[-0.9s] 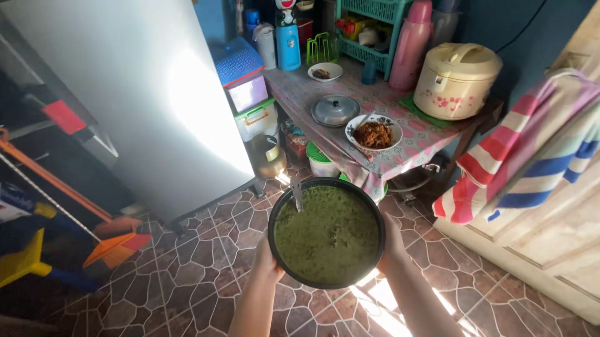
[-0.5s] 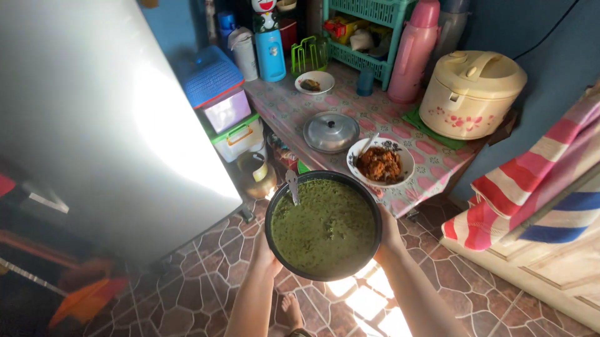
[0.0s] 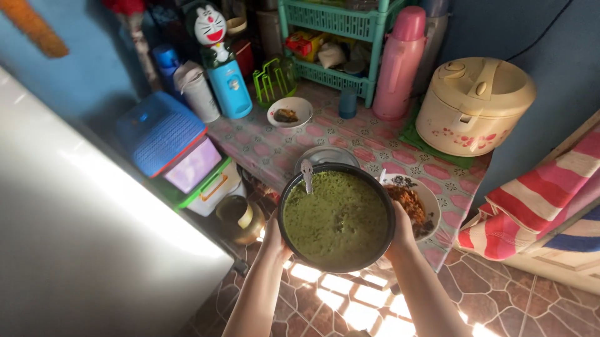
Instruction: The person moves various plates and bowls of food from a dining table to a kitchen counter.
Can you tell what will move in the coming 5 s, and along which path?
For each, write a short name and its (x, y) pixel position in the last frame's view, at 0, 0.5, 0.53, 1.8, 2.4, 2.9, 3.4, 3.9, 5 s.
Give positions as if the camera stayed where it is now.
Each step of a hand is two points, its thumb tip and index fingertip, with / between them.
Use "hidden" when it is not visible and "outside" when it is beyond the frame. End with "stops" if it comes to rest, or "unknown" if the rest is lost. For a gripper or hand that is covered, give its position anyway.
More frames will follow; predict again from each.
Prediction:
dark pot of green soup with spoon: (336, 217) (347, 133) (349, 129) (361, 124) (362, 127) (359, 130) (357, 133) (356, 129) (358, 124)
left hand: (284, 203)/(299, 204) (310, 132)/(324, 133) (311, 130)/(325, 131) (337, 125)/(348, 133) (337, 131)/(345, 139) (333, 137)/(340, 144) (330, 144)/(337, 149) (329, 138)/(338, 147) (324, 157)/(317, 152)
right hand: (392, 202)/(373, 200) (397, 138)/(382, 134) (398, 136)/(383, 132) (401, 143)/(387, 142) (401, 144)/(387, 143) (396, 146)/(383, 145) (394, 147)/(382, 145) (395, 136)/(379, 139) (351, 161)/(367, 162)

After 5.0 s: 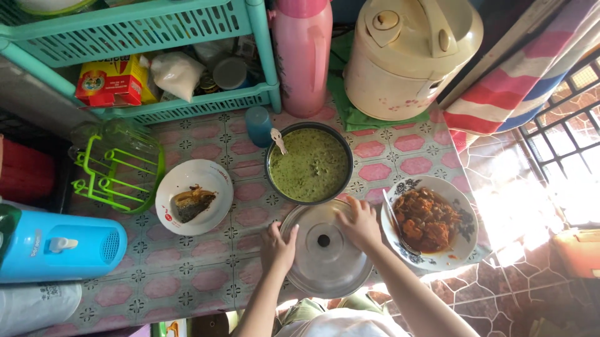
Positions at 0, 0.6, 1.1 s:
left hand: (297, 228)/(277, 223) (299, 244)/(270, 237) (293, 247)/(265, 239)
right hand: (337, 212)/(350, 196) (330, 224)/(345, 201) (328, 230)/(340, 203)

